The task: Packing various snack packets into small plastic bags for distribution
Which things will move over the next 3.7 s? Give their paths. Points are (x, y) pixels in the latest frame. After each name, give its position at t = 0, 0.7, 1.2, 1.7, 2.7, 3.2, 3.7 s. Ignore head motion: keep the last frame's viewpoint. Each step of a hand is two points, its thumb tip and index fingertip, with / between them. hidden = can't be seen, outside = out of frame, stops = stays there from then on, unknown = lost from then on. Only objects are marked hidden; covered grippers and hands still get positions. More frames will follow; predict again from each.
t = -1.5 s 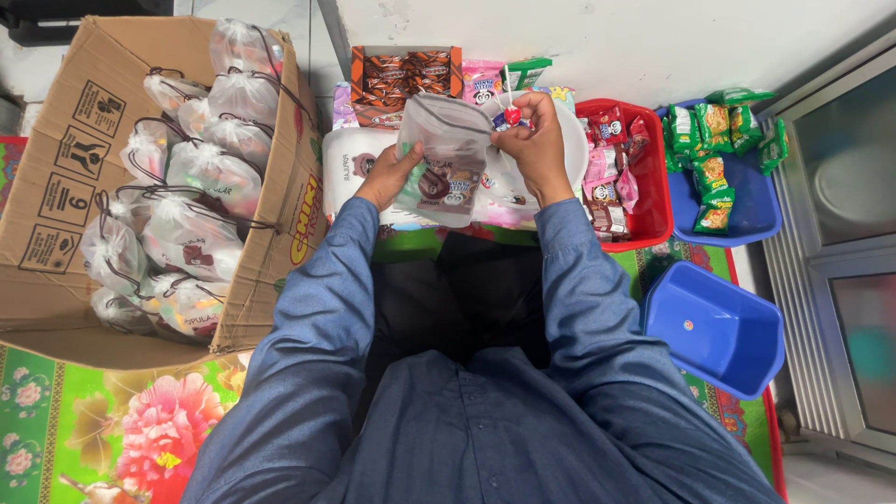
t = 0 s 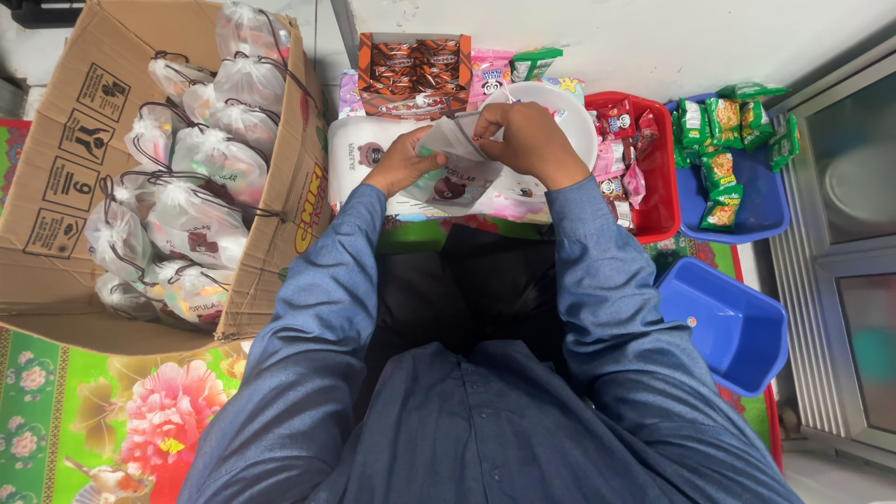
left hand: (454, 159)/(452, 140) (438, 134)/(441, 144) (429, 134)/(429, 128) (415, 118)/(416, 112) (345, 121)/(354, 119) (317, 119)/(324, 114) (437, 186)/(427, 141)
right hand: (484, 144)/(480, 138) (471, 164)/(472, 146) (496, 142)/(494, 130) (497, 145)/(492, 140) (547, 144)/(539, 144) (560, 137)/(556, 136) (542, 128)/(537, 133)

